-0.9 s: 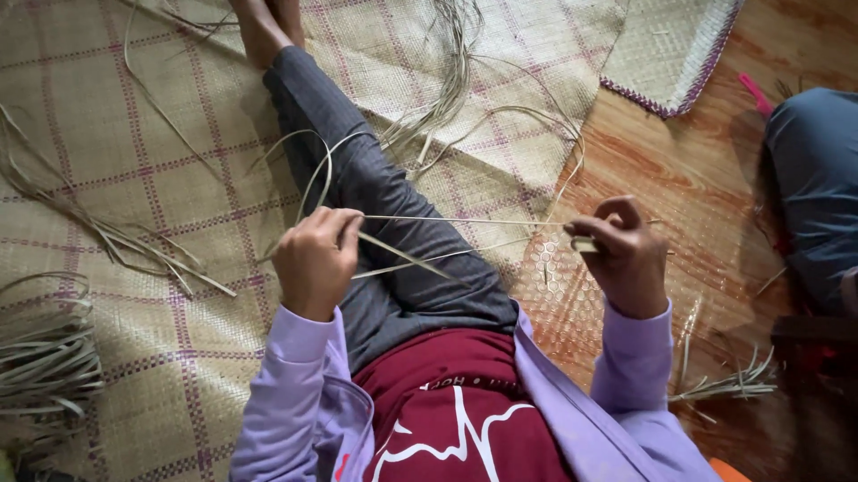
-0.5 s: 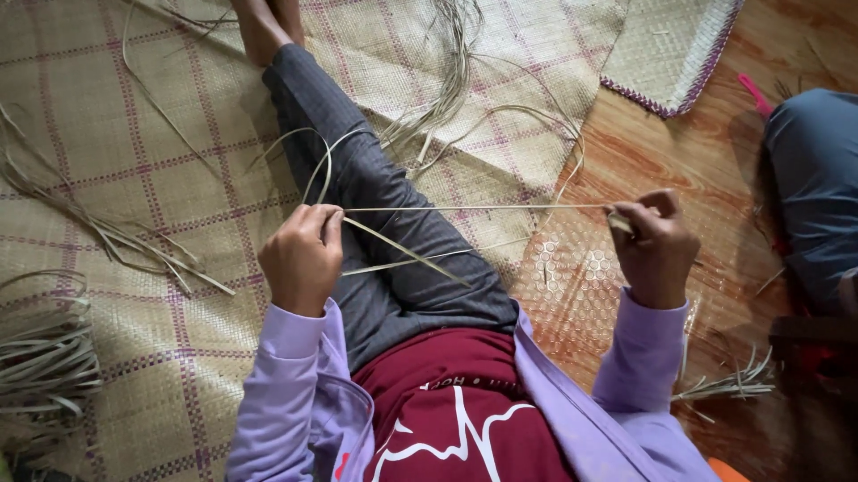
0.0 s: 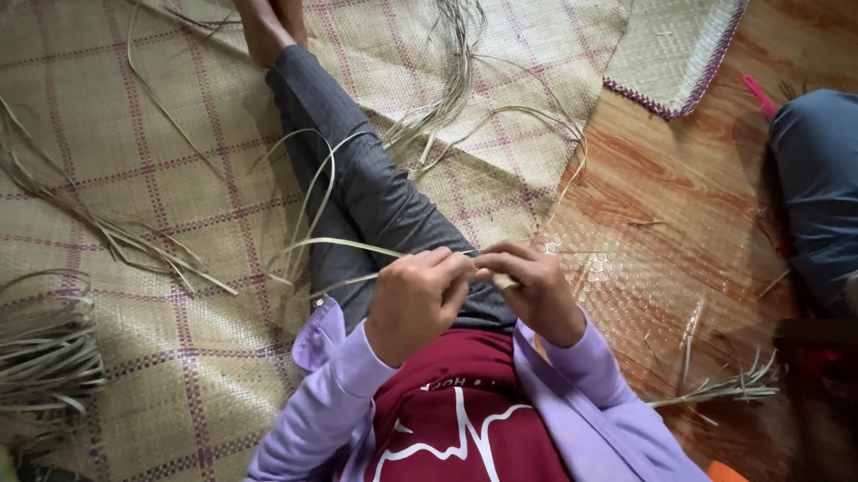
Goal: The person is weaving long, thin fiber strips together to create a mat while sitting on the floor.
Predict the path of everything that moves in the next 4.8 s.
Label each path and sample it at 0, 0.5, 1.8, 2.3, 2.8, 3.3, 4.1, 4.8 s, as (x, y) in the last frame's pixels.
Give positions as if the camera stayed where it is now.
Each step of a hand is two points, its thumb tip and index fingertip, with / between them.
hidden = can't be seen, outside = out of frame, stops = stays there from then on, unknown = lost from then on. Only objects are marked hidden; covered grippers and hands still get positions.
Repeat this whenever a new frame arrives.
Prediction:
long thin fiber strip: (475, 258) (515, 254) (445, 276) (468, 283) (449, 288) (455, 266) (451, 266) (443, 249)
small flat bamboo scraper: (503, 280) (507, 274) (495, 332) (488, 322) (481, 303) (503, 233) (471, 247) (525, 176)
left hand: (465, 276)/(463, 280) (453, 278)/(461, 265) (318, 206)/(333, 235) (465, 307)/(460, 285) (447, 295)/(447, 294) (351, 249)/(346, 215) (448, 295)/(439, 303) (324, 386)/(328, 391)
right hand: (482, 274)/(471, 264) (481, 270)/(478, 265) (475, 321)/(466, 314) (471, 320)/(457, 296) (472, 304)/(455, 287) (500, 233)/(491, 222) (470, 253)/(466, 233) (522, 171)/(525, 171)

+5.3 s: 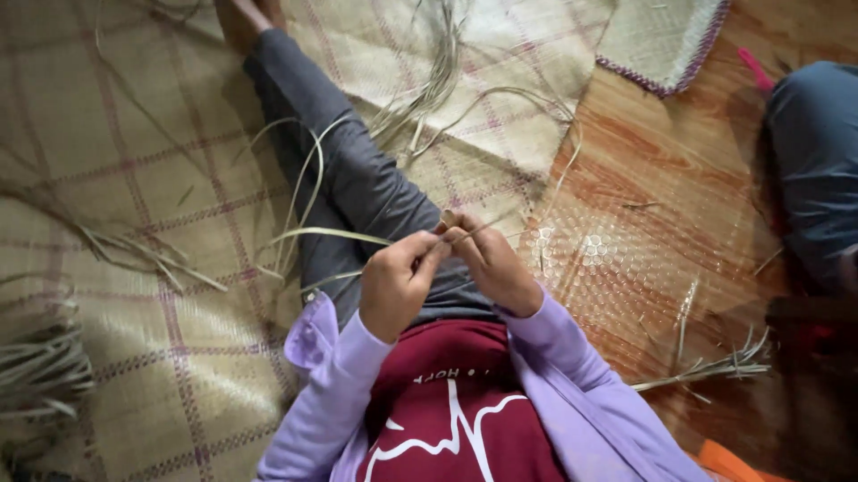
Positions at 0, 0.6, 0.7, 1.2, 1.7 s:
long thin fiber strip: (452, 238) (496, 197) (504, 194) (444, 241) (435, 245)
small flat bamboo scraper: (449, 221) (518, 212) (532, 209) (491, 228) (467, 259)
left hand: (447, 249)/(445, 260) (403, 235)/(409, 238) (394, 235)/(401, 237) (417, 240)/(413, 251) (453, 270)/(449, 279)
right hand: (447, 237)/(434, 243) (512, 187)/(503, 192) (527, 180)/(519, 187) (480, 230)/(474, 239) (444, 235)/(463, 258)

